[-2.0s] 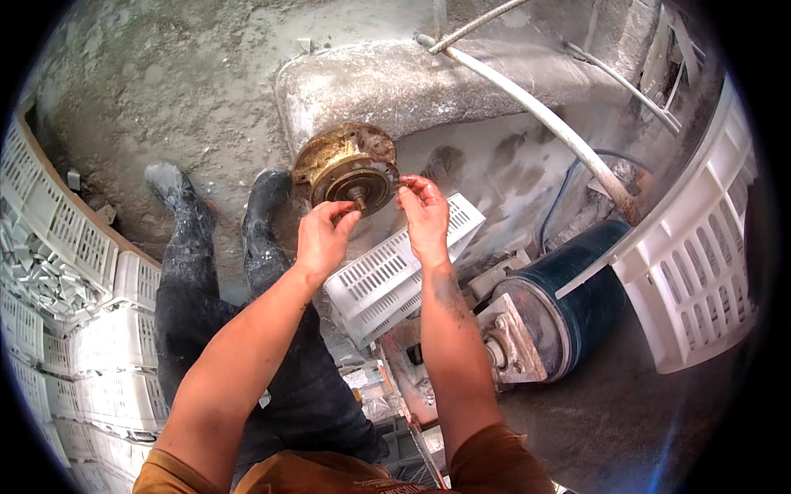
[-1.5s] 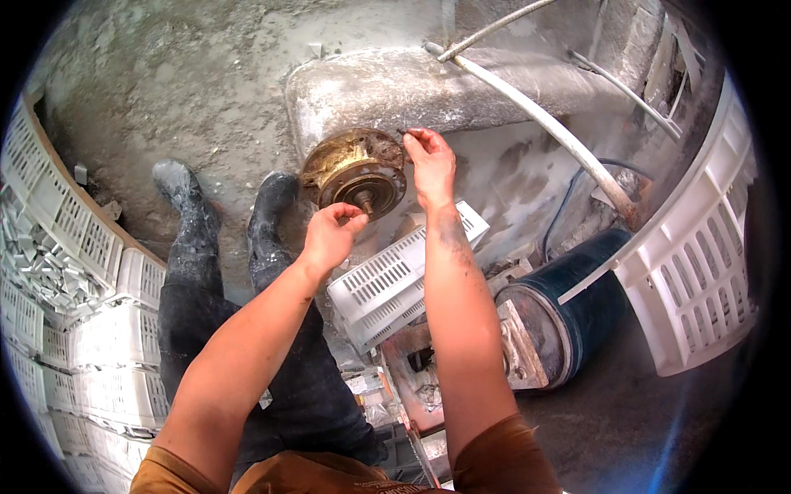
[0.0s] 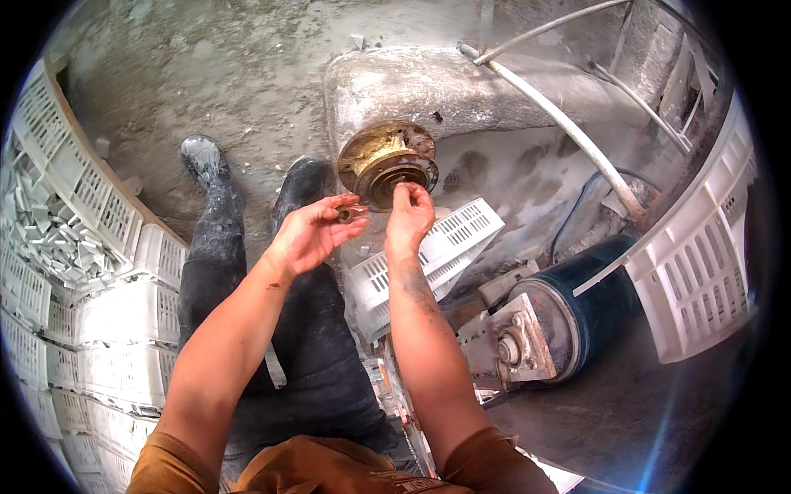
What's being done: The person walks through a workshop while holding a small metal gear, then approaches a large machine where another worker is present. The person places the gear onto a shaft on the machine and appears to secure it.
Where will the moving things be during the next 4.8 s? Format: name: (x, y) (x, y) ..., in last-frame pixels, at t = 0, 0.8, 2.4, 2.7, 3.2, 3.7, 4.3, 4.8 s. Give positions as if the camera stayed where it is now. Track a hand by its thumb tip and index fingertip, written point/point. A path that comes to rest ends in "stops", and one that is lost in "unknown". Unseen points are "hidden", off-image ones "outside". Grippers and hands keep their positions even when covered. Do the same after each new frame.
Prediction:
small metal gear: (345, 215) (340, 216) outside outside outside outside outside outside
left hand: (335, 210)/(356, 200) (332, 218)/(353, 195) outside outside outside outside outside outside
right hand: (399, 186)/(399, 187) (405, 175)/(405, 176) outside outside outside outside outside outside

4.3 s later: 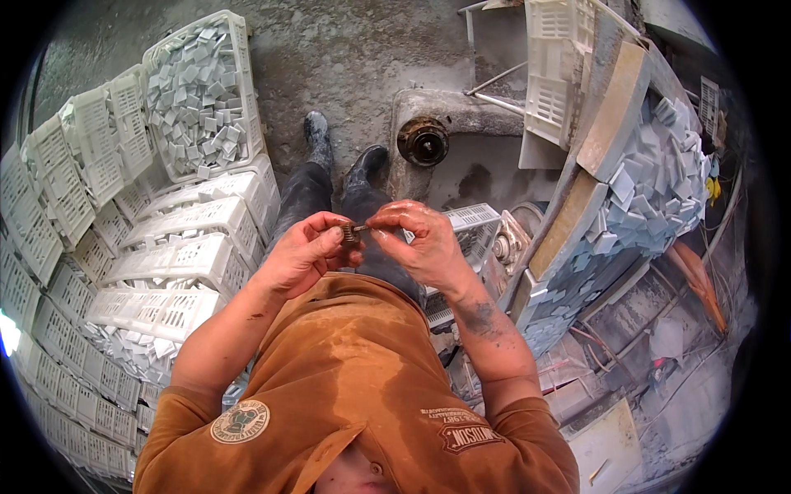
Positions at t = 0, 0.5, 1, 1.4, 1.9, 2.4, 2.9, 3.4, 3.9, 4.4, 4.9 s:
small metal gear: (349, 235) (349, 239) (350, 248) (351, 252) (351, 254) (349, 252) (347, 256) (350, 252) (350, 250) (350, 251) (356, 245)
thin metal pin: (361, 227) (362, 233) (362, 243) (363, 248) (364, 249) (363, 248) (364, 247) (365, 246) (364, 246) (362, 244) hidden
left hand: (336, 229)/(348, 225) (336, 231)/(349, 230) (340, 240)/(350, 239) (340, 242)/(352, 241) (340, 253)/(351, 239) (340, 257)/(351, 235) (340, 261)/(350, 241) (343, 255)/(353, 234) (347, 258)/(355, 235) (348, 257)/(358, 237) (348, 246)/(364, 231)
right hand: (381, 235)/(374, 222) (385, 245)/(380, 235) (382, 256)/(387, 247) (381, 260)/(385, 250) (377, 260)/(374, 248) (370, 256)/(373, 244) (365, 259)/(370, 252) (371, 253)/(371, 242) (373, 256)/(378, 247) (374, 255)/(375, 247) (374, 247)/(375, 239)

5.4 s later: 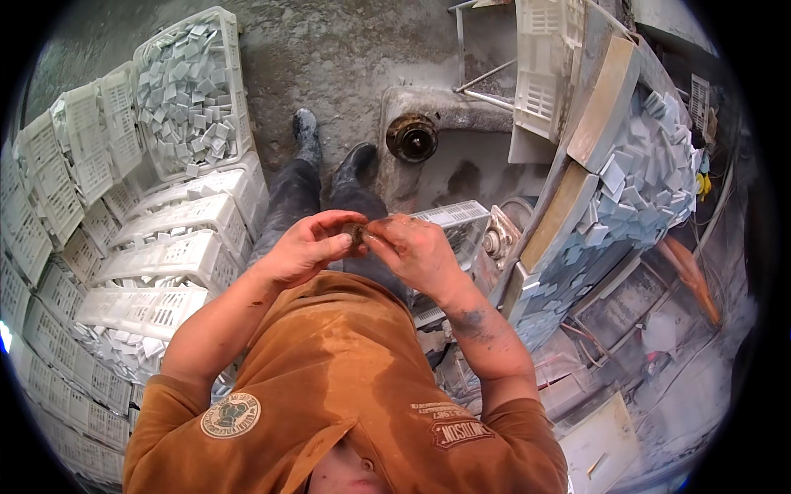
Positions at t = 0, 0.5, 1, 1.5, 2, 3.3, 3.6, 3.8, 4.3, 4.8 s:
small metal gear: (353, 237) (358, 235) (360, 222) (393, 192) (402, 165) hidden hidden hidden hidden hidden
thin metal pin: hidden hidden (391, 220) (401, 186) (417, 171) (424, 154) stops
left hand: (347, 237)/(363, 219) (356, 239)/(365, 220) (361, 220)/(363, 206) (400, 201)/(395, 185) (407, 169)/(402, 159) (411, 159)/(410, 149) (411, 158)/(410, 151) (414, 157)/(418, 148) stops
right hand: (374, 239)/(374, 230) (379, 241)/(380, 231) (400, 228)/(399, 224) (409, 187)/(403, 185) (428, 165)/(424, 166) (426, 155)/(429, 157) stops

